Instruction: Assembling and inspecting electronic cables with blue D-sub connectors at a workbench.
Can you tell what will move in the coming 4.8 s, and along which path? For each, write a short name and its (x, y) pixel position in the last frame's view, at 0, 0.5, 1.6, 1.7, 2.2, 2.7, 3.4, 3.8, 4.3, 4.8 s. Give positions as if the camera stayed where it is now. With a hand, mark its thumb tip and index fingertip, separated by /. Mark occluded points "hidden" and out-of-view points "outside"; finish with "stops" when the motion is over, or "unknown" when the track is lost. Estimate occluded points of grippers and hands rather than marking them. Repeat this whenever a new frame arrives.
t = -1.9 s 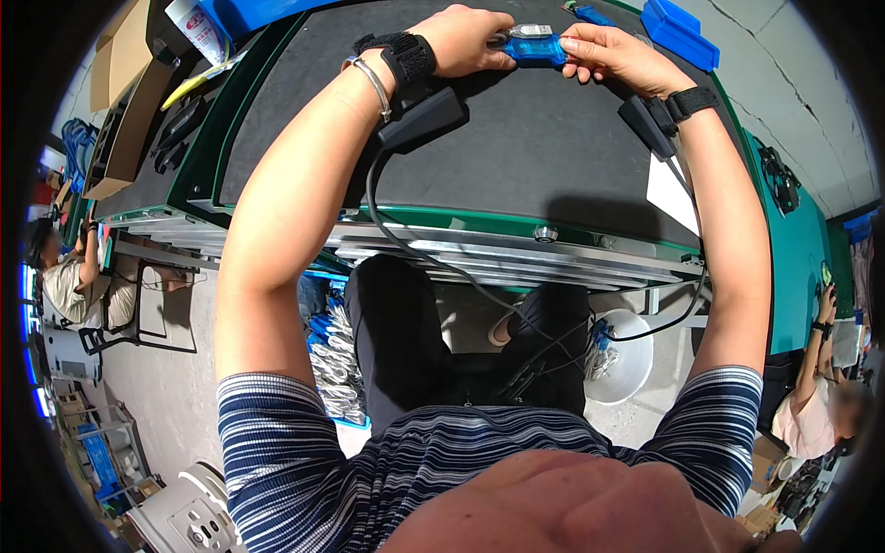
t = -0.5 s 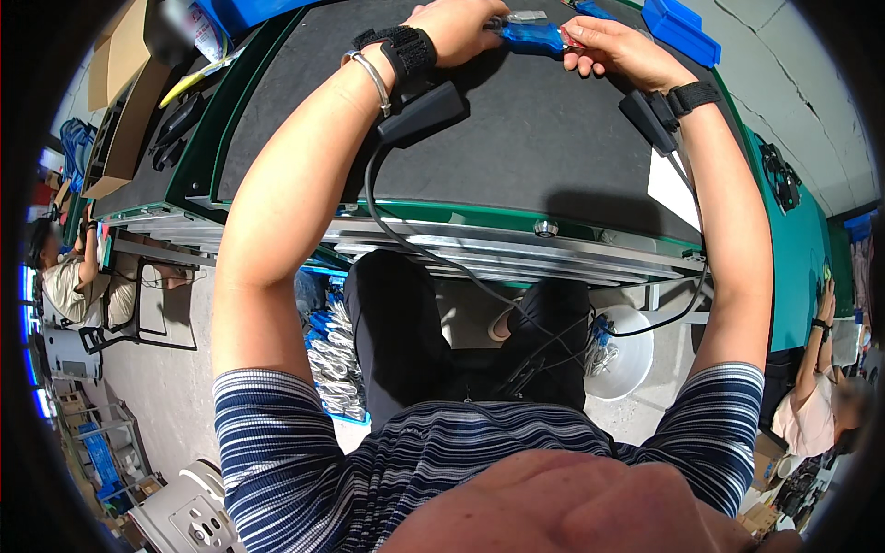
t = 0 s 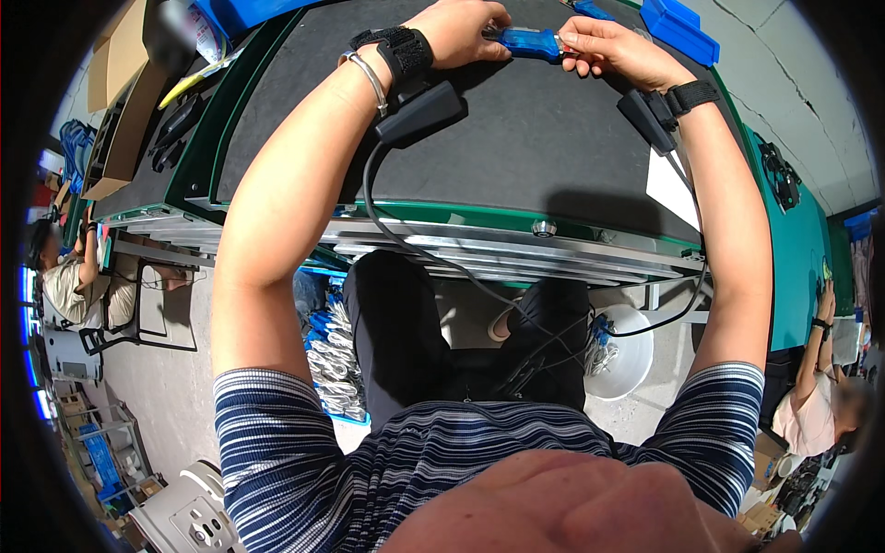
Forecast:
grey cable with blue connector and red tip: (528, 43) (527, 43) (510, 16) (508, 11) (517, 15) stops
coiled grey cable with blue connector: (592, 10) (592, 10) (620, 30) (623, 30) (521, 45) (517, 34) (511, 19) (537, 24) (520, 33) (517, 39)
small D-sub adapter with green terminal: hidden hidden outside outside hidden hidden hidden (580, 26) (562, 34) (556, 42)
left hand: (499, 51)/(495, 26) (505, 49)/(502, 18) (508, 37)/(508, 13) (506, 34)/(503, 10) outside/(526, 13) outside (487, 7)/outside (505, 62)/(519, 12) (507, 49)/(501, 21) (526, 60)/(515, 25)
right hand: (559, 36)/(558, 51) (561, 34)/(559, 52) (627, 42)/(643, 26) (631, 49)/(644, 39) (542, 34)/(517, 29) outside/(567, 2) (527, 51)/(517, 45) (541, 31)/(533, 18) (538, 54)/(537, 32) (536, 56)/(541, 47)

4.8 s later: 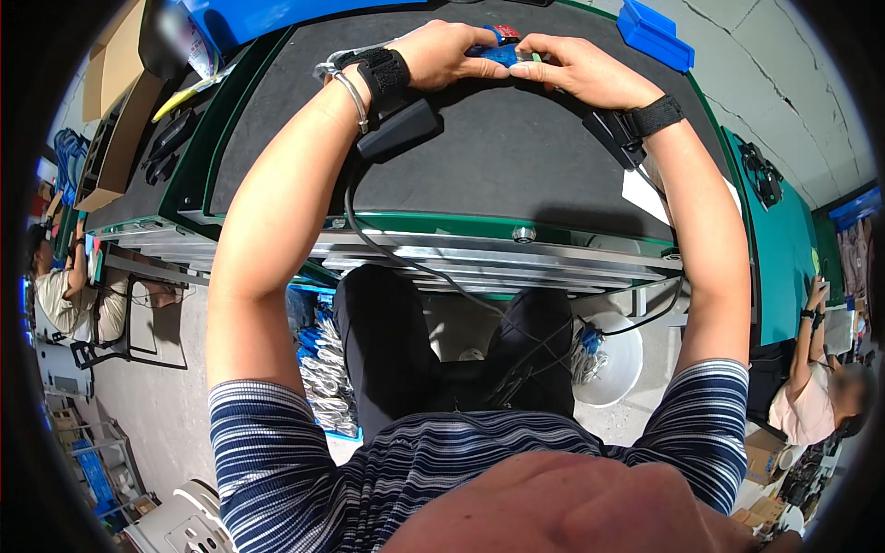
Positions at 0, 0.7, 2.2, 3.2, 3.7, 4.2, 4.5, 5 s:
coiled grey cable with blue connector: (496, 55) (502, 62) (502, 60) (511, 45) (513, 54) (512, 57) (510, 50) (507, 47)
small D-sub adapter with green terminal: (532, 57) (533, 64) (561, 53) (559, 56) (549, 61) (546, 63) (546, 55) (547, 41)
left hand: (505, 74)/(494, 41) (514, 81)/(498, 62) (506, 79)/(488, 57) (515, 65)/(511, 36) (515, 76)/(506, 39) (510, 77)/(502, 46) (513, 74)/(502, 51) (509, 67)/(501, 39)
right hand: (513, 70)/(519, 62) (523, 74)/(514, 72) (552, 37)/(550, 66) (544, 41)/(555, 71) (540, 41)/(551, 76) (531, 39)/(529, 70) (531, 38)/(519, 63) (523, 39)/(509, 43)

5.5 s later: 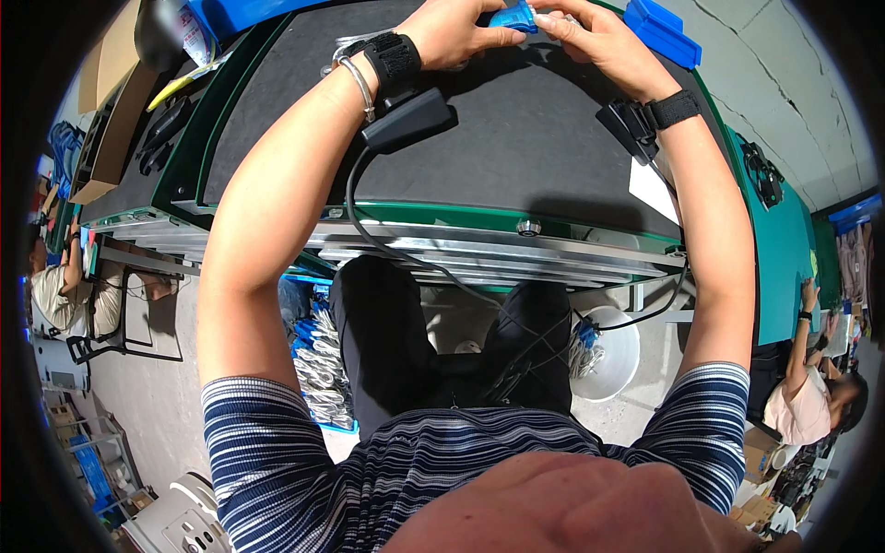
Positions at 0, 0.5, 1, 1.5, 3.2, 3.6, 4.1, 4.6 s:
coiled grey cable with blue connector: (512, 18) (491, 10) (493, 13) (493, 16) (513, 38) stops
small D-sub adapter with green terminal: (556, 17) (546, 42) (548, 46) (549, 48) (544, 41) (543, 41) (544, 38) (540, 34)
left hand: (515, 40)/(498, 29) (493, 22)/(470, 17) (493, 27)/(473, 27) (494, 30)/(470, 30) (512, 52)/(508, 25) stops
right hand: (537, 17)/(526, 13) (531, 44)/(508, 1) (530, 54)/(513, 4) (528, 64)/(515, 11) (538, 35)/(533, 36) (535, 33)/(529, 35) (542, 22)/(531, 21) (534, 30)/(526, 29)

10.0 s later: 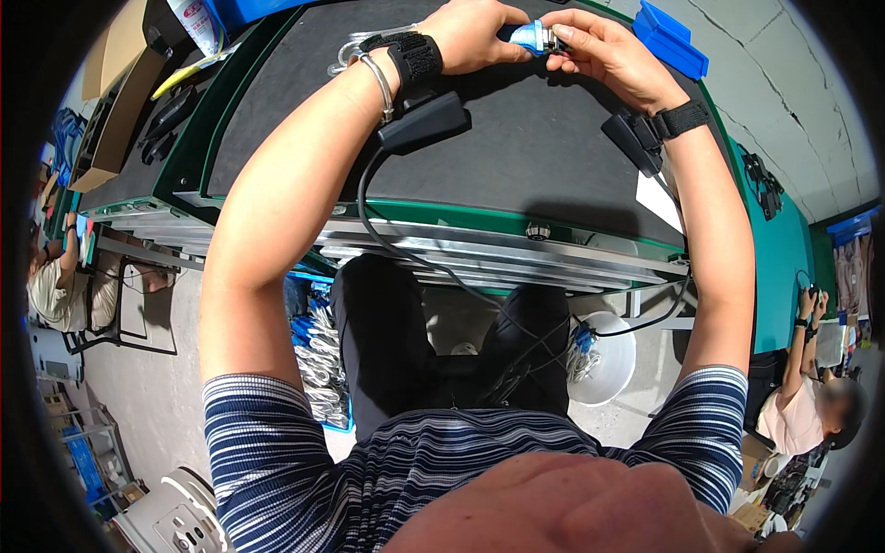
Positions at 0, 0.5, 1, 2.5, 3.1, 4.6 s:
left hand: (520, 51)/(523, 28) (514, 54)/(524, 28) (515, 58)/(523, 32) (527, 54)/(522, 24) (549, 28)/(528, 28) (511, 40)/(502, 13)
right hand: (559, 30)/(538, 28) (551, 32)/(533, 31) (546, 34)/(530, 31) (560, 17)/(550, 50) (558, 20)/(544, 44) (575, 11)/(543, 30)

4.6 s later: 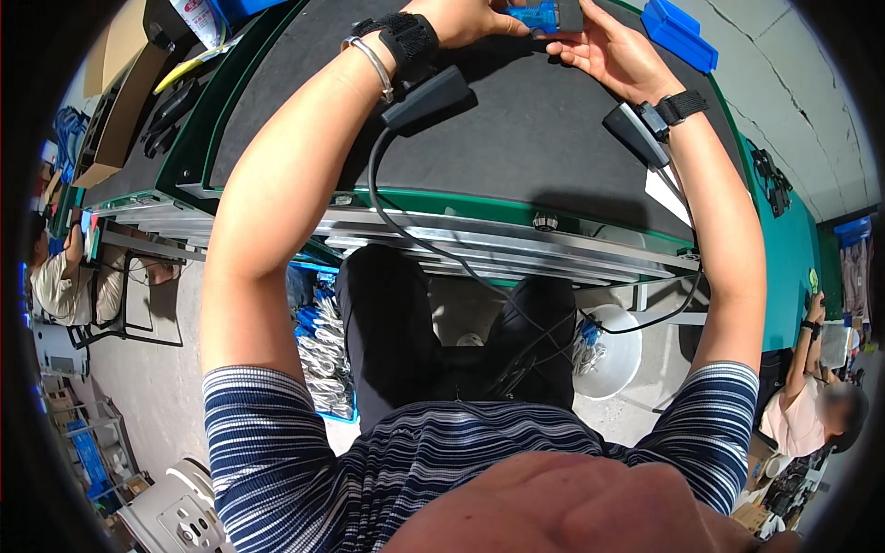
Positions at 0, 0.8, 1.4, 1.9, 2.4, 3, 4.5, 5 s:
coiled grey cable with blue connector: (532, 17) (530, 30) (532, 21) (537, 19) (540, 24) (537, 24) (546, 35) (544, 36)
left hand: (518, 29)/(508, 2) (505, 50)/(504, 22) (505, 46)/(506, 9) (488, 48)/(490, 5) (488, 32)/(483, 13) (477, 43)/outside (507, 54)/(513, 5) (505, 57)/(507, 9)
right hand: (582, 0)/(549, 18) (570, 10)/(545, 20) (570, 5)/(553, 21) outside/(560, 22) (576, 7)/(561, 19) (575, 7)/(558, 18) (573, 9)/(557, 22) (567, 11)/(552, 21)

